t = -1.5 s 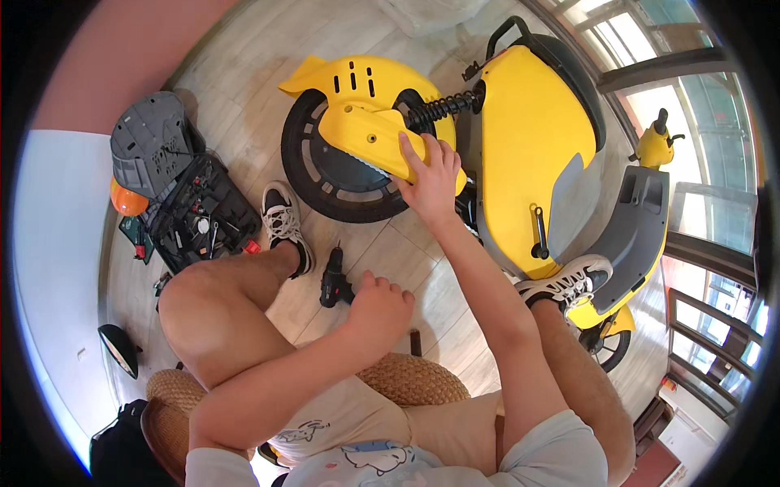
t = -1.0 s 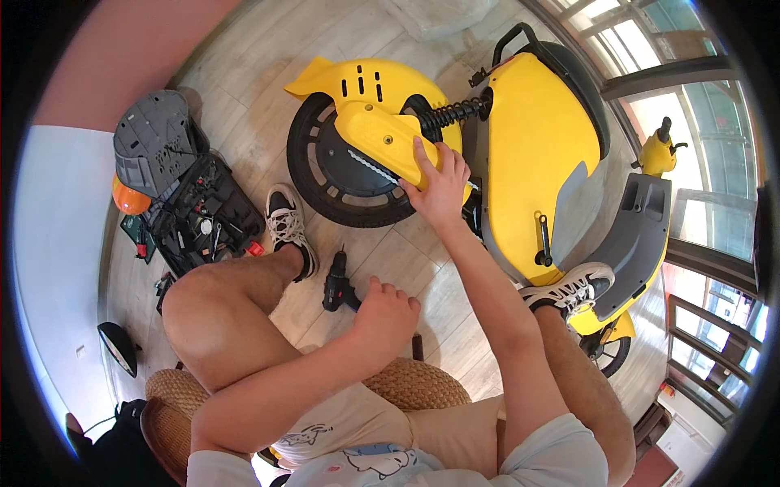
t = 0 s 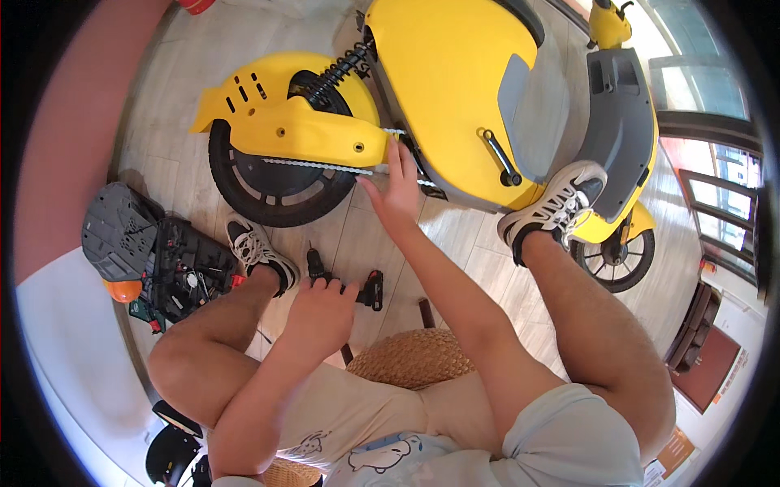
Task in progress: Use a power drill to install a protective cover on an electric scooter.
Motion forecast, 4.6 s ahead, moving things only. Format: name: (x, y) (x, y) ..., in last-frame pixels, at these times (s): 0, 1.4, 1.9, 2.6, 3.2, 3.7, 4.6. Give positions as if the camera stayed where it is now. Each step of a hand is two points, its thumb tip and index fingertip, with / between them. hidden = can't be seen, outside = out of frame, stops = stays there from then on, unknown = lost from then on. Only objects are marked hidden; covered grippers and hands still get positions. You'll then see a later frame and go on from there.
yellow plastic chain cover: (307, 136) (306, 161) (321, 148) (321, 137) (321, 134) (322, 135) (307, 132)
left hand: (346, 313)/(349, 285) (344, 312)/(347, 283) (264, 188)/(278, 123) (259, 156)/(276, 107) (263, 153)/(276, 103) (273, 156)/(279, 101) (287, 159)/(282, 101)
right hand: (364, 179)/(395, 138) (364, 195)/(376, 157) (378, 167)/(384, 129) (372, 164)/(383, 123) (375, 158)/(382, 120) (375, 161)/(384, 121) (338, 160)/(348, 105)

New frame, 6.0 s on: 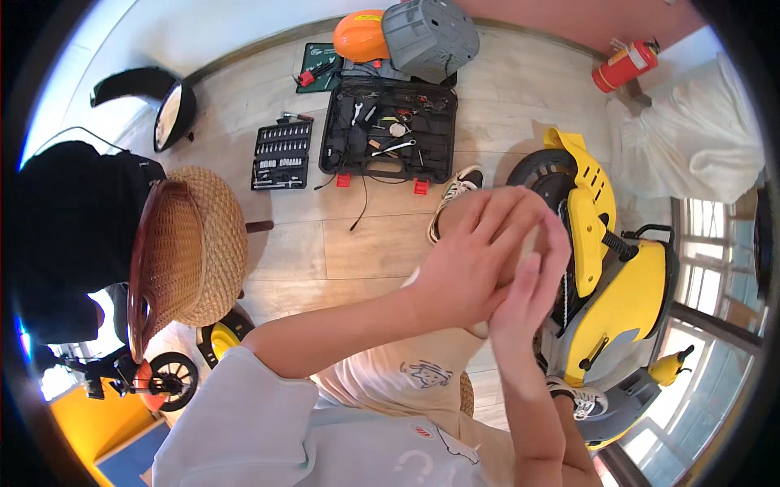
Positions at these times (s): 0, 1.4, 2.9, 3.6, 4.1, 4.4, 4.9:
black cordless power drill: (447, 286) (447, 286) (447, 286) (447, 286) (434, 287) (445, 288) (517, 317)
handful of small black screws: hidden hidden (396, 131) (556, 217) (556, 219) (572, 204) (609, 259)
left hand: (521, 274)/(529, 210) (424, 177)/(427, 168) (373, 88)/(433, 102) (567, 192)/(573, 205) (570, 195)/(571, 207) (577, 184)/(579, 202) (600, 205)/(596, 212)
right hand: (537, 255)/(552, 222) (500, 337)/(491, 309) (471, 291)/(454, 258) (452, 308)/(468, 293) (420, 294)/(441, 283) (434, 292)/(449, 282) (501, 314)/(509, 312)

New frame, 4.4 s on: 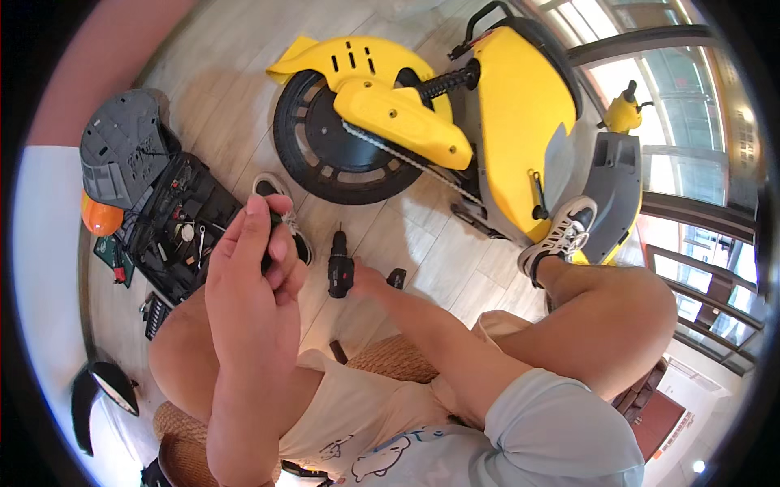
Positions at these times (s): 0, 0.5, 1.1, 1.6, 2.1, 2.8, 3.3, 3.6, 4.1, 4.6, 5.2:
black cordless power drill: (357, 275) (421, 270) (679, 295) (669, 286) (667, 296) (655, 310) (624, 277) (580, 231) (584, 209) (601, 227) (569, 240)
handful of small black screws: (272, 224) (401, 208) (532, 199) (546, 195) (540, 205) (518, 210) (486, 205) hidden hidden hidden hidden
left hand: (248, 198)/(280, 203) (322, 144)/(332, 152) (529, 178)/(536, 189) (542, 178)/(551, 187) (534, 184)/(545, 195) (519, 192)/(521, 204) (493, 184)/(499, 190) (481, 165)/(487, 171) (482, 149)/(496, 161) (494, 146)/(517, 155) (471, 163)/(486, 174)
right hand: (353, 289)/(356, 265) (403, 280)/(411, 262) (638, 294)/(637, 280) (629, 287)/(625, 283) (625, 300)/(619, 273) (613, 309)/(615, 278) (589, 281)/(588, 252) (557, 238)/(558, 213) (559, 217)/(566, 221) (577, 226)/(584, 232) (556, 244)/(556, 220)

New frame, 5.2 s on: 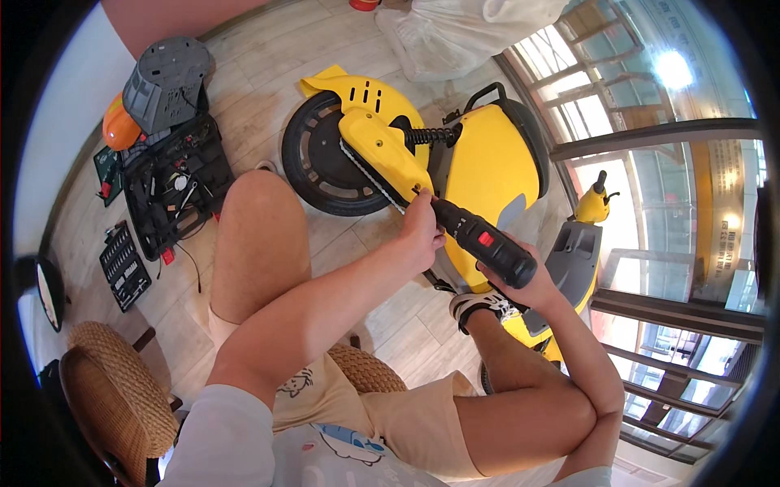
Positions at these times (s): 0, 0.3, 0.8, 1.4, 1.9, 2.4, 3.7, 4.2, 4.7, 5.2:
black cordless power drill: (487, 247) (496, 246) (485, 244) (480, 240) (467, 245) (462, 228) (444, 141) (433, 140) (428, 134) (414, 120)
left hand: (427, 191)/(436, 203) (430, 195)/(440, 210) (423, 194)/(431, 209) (417, 189)/(426, 206) (412, 201)/(426, 209) (411, 199)/(418, 205) (397, 145)/(413, 148) (392, 147)/(403, 151) (402, 177)/(393, 196) (401, 172)/(391, 183)
right hand: (484, 267)/(486, 246) (486, 271)/(488, 256) (477, 267)/(483, 255) (476, 267)/(479, 245) (474, 276)/(473, 245) (470, 264)/(467, 241) (447, 159)/(446, 149) (435, 159)/(436, 149) (429, 154)/(427, 145) (418, 139)/(420, 133)

